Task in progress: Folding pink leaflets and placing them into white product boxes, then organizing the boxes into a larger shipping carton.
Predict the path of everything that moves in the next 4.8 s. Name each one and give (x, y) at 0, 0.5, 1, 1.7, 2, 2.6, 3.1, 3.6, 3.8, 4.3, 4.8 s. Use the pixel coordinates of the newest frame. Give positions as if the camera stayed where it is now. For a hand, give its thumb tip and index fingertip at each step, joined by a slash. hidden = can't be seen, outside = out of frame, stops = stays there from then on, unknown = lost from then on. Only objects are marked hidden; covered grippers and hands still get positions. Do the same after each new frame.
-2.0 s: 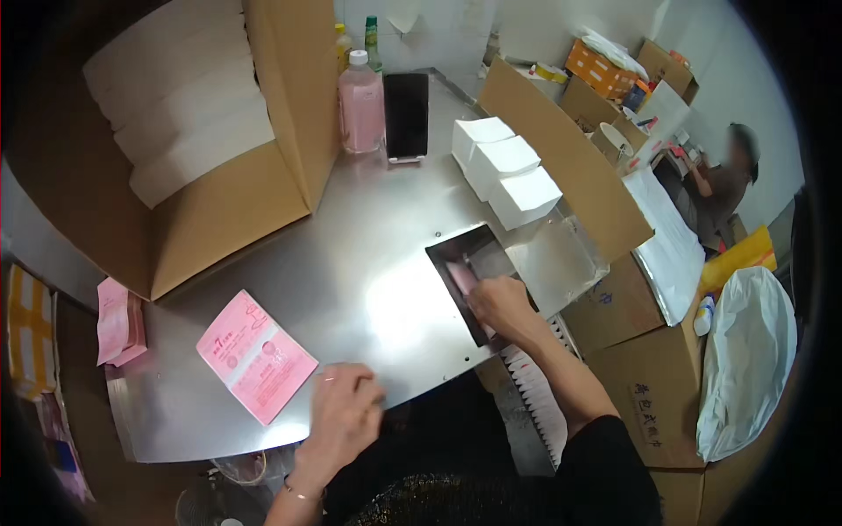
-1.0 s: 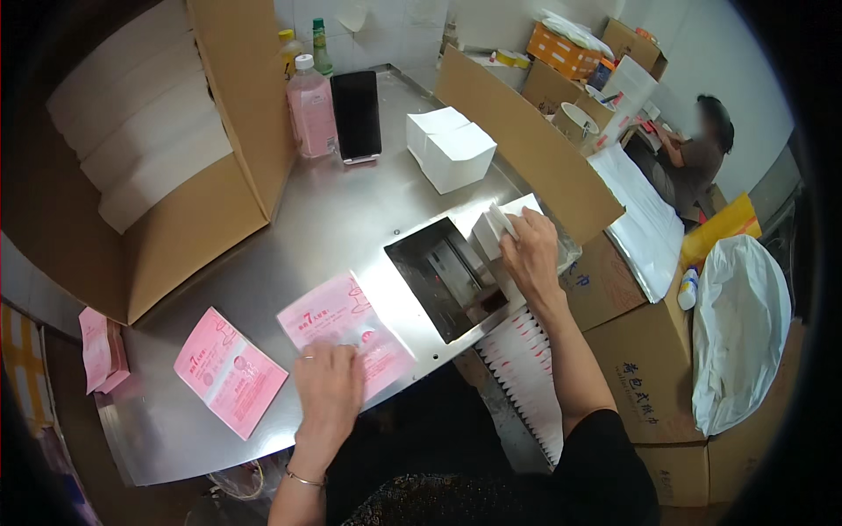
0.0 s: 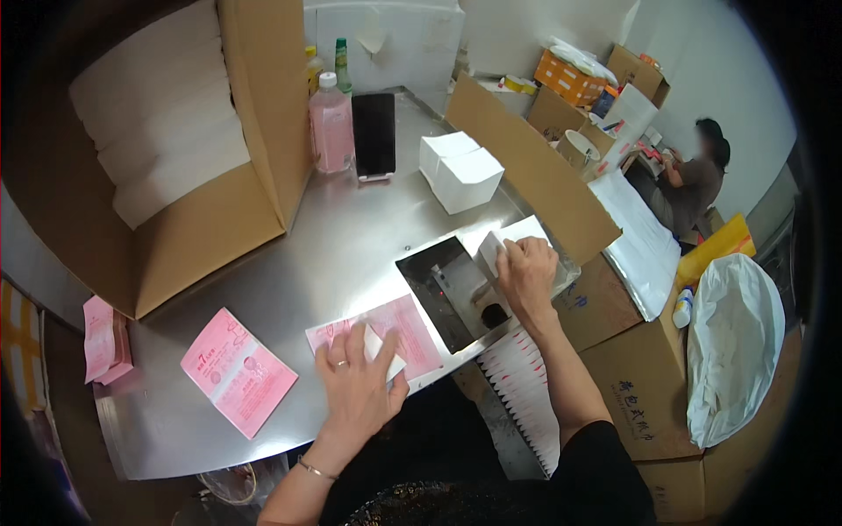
pink printed pouch: (375, 342) (387, 359) (383, 358) (393, 363) (384, 310) (471, 293) hidden hidden hidden hidden hidden
pink printed pouch: (239, 372) (239, 372) (239, 372) (239, 372) (239, 372) (239, 362) (238, 352) (398, 345) (384, 335) (368, 340) (392, 352)
left hand: (398, 373)/(386, 346) (397, 389)/(386, 356) (392, 387)/(371, 357) (388, 395)/(378, 362) (381, 384)/(371, 333) (238, 388)/(220, 365) (240, 386)/(238, 377) (402, 380)/(399, 360) (403, 381)/(379, 333) (389, 368)/(359, 337) (395, 386)/(377, 351)
right hand: (502, 252)/(505, 242) (445, 322)/(435, 300) (503, 251)/(509, 235) (445, 324)/(435, 298) (384, 318)/(382, 305) (505, 245)/(523, 223) (509, 241)/(514, 249) (456, 304)/(449, 280) (402, 349)/(395, 330) (504, 252)/(508, 248) (416, 365)/(401, 348)

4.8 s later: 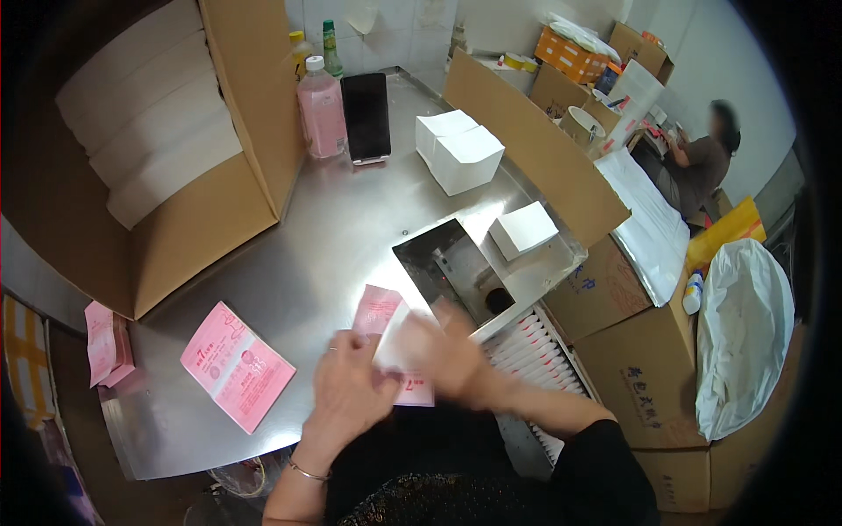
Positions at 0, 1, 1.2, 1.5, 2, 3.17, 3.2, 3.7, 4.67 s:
pink printed pouch: (391, 345) (480, 288) (480, 288) hidden hidden hidden hidden hidden hidden
pink printed pouch: (238, 366) (247, 351) (377, 334) (391, 328) (367, 338) (402, 288) (404, 280) (476, 281) hidden
pink printed pouch: hidden hidden (245, 367) (245, 367) (245, 367) (245, 367) (245, 367) (245, 362) (375, 324)
left hand: (397, 377)/(378, 341) (255, 397)/(253, 379) (381, 375)/(388, 353) (396, 374)/(399, 343) (389, 368)/(367, 321) (395, 374)/(384, 320) (389, 376)/(380, 322) (246, 396)/(236, 382) (395, 363)/(374, 319)
right hand: (419, 354)/(403, 337) (514, 232)/(519, 232) (519, 237)/(520, 224) (497, 248)/(489, 227) (411, 341)/(404, 321) (395, 301)/(393, 283) (398, 290)/(398, 274) (512, 243)/(517, 233) (496, 255)/(497, 240)

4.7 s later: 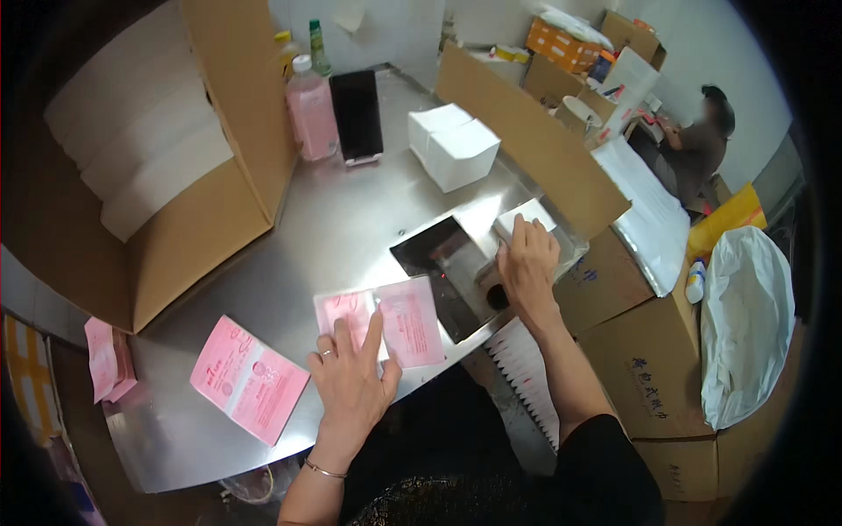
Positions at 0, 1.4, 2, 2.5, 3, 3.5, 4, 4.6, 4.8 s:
pink printed pouch: (379, 326) (485, 292) hidden hidden hidden hidden hidden hidden hidden
pink printed pouch: (250, 379) (252, 369) (377, 334) (394, 320) (379, 329) (403, 332) (401, 332) (370, 298) (395, 292)
stack of white folded tissues: (524, 221) (524, 221) (524, 221) (524, 221) (508, 249) hidden hidden hidden hidden
left hand: (399, 365)/(378, 321) (259, 407)/(248, 391) (377, 365)/(382, 351) (413, 370)/(386, 319) (396, 352)/(370, 323) (404, 358)/(384, 335) (400, 358)/(381, 334) (404, 372)/(386, 310) (415, 376)/(404, 334)
right hand: (498, 253)/(499, 238) (513, 243)/(518, 239) (523, 239)/(520, 229) (401, 346)/(391, 326) (486, 268)/(496, 256) (460, 147)/(463, 143) (462, 159)/(463, 150) (383, 321)/(366, 284) (396, 310)/(386, 267)

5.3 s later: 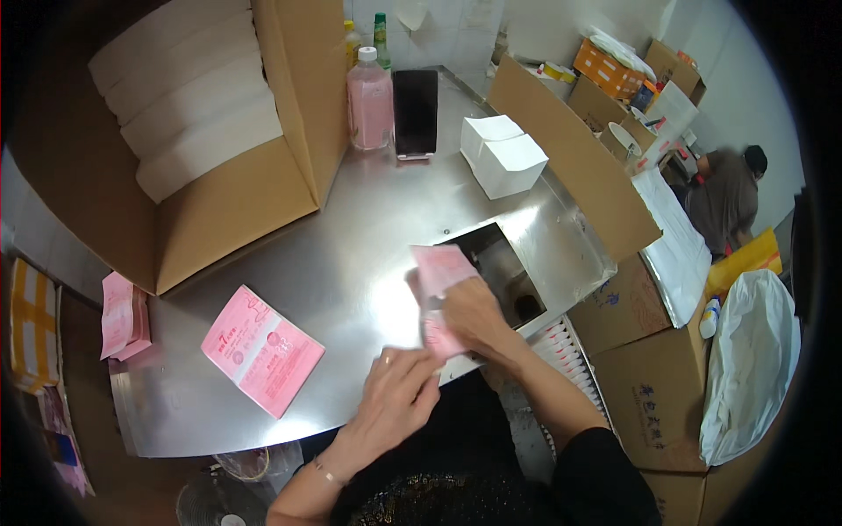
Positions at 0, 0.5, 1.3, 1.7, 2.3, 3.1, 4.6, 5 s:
pink printed pouch: (445, 299) (496, 287) hidden hidden hidden hidden hidden hidden
pink printed pouch: (263, 350) (258, 347) (250, 342) (375, 330) (412, 313) (424, 327) (504, 284) hidden
pink printed pouch: hidden hidden hidden (254, 352) (254, 352) (254, 352) (257, 344) (419, 334)
stack of white folded tissues: (512, 166) (500, 169) (545, 233) (557, 235) stops
stack of white folded tissues: (487, 137) (478, 140) (530, 196) stops
left hand: (426, 377)/(433, 364) (262, 380)/(253, 369) (250, 369)/(248, 363) (379, 361)/(387, 349) (435, 368)/(411, 316) (430, 358)/(410, 336) (269, 386)/(268, 366) (418, 374)/(415, 334)
right hand: (438, 293)/(439, 288) (484, 117)/(489, 116) (544, 211)/(552, 201) (549, 236)/(551, 232) (418, 344)/(414, 322) (553, 235)/(555, 234) (547, 235)/(552, 230) (483, 319)/(475, 297)

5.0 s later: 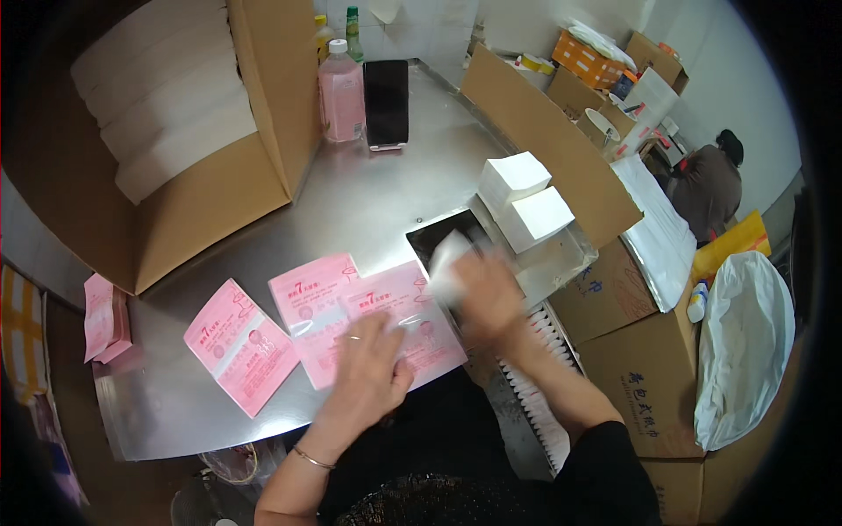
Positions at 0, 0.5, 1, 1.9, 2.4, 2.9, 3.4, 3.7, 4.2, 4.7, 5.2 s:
pink printed pouch: (403, 323) (398, 320) (417, 309) (457, 278) (494, 279) hidden hidden hidden hidden hidden hidden
pink printed pouch: (317, 312) (317, 312) (370, 368) (379, 341) (394, 308) (413, 322) (400, 328) (403, 312) (393, 317) (410, 321) (409, 284)
left hand: (403, 365)/(398, 323) (404, 348)/(392, 305) (419, 342)/(400, 318) (394, 376)/(419, 346) (374, 363)/(395, 343) (387, 370)/(412, 347) (404, 350)/(380, 291) (397, 362)/(385, 317) (390, 349)/(374, 307) (403, 358)/(395, 326) (394, 363)/(383, 312)
right hand: (468, 308)/(459, 284) (493, 269)/(493, 249) (539, 230)/(541, 219) (472, 275)/(475, 266) (530, 224)/(534, 228) (545, 231)/(542, 214) (389, 309)/(377, 279) (418, 357)/(394, 344) (498, 258)/(499, 242) (535, 238)/(532, 220) (416, 288)/(411, 274)

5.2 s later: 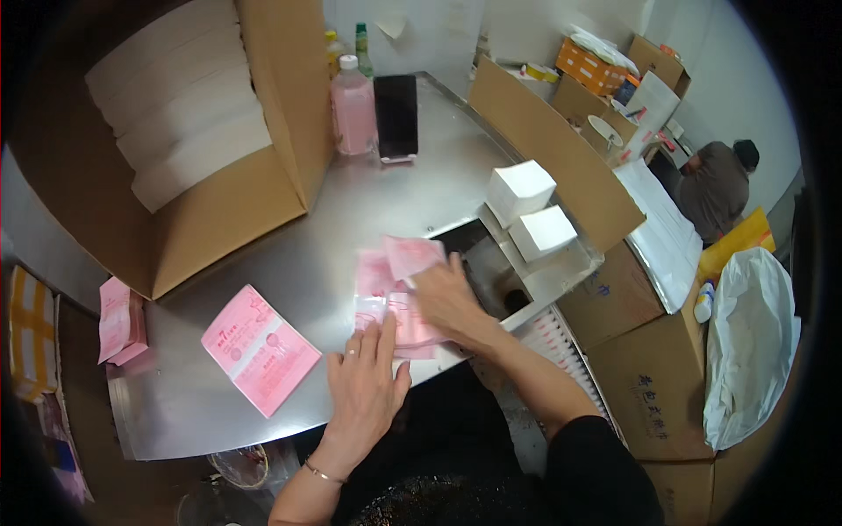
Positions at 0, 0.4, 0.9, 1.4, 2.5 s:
pink printed pouch: (416, 289) (493, 281) (493, 281) hidden hidden
pink printed pouch: (376, 292) (388, 306) (422, 324) (395, 330) (436, 282)
left hand: (402, 367)/(391, 317) (382, 334)/(379, 302) (410, 357)/(413, 344) (403, 354)/(385, 311) (389, 375)/(390, 322)
right hand: (423, 295)/(418, 282) (516, 251)/(519, 238) (511, 267)/(507, 243) (449, 312)/(444, 297) (439, 285)/(437, 280)

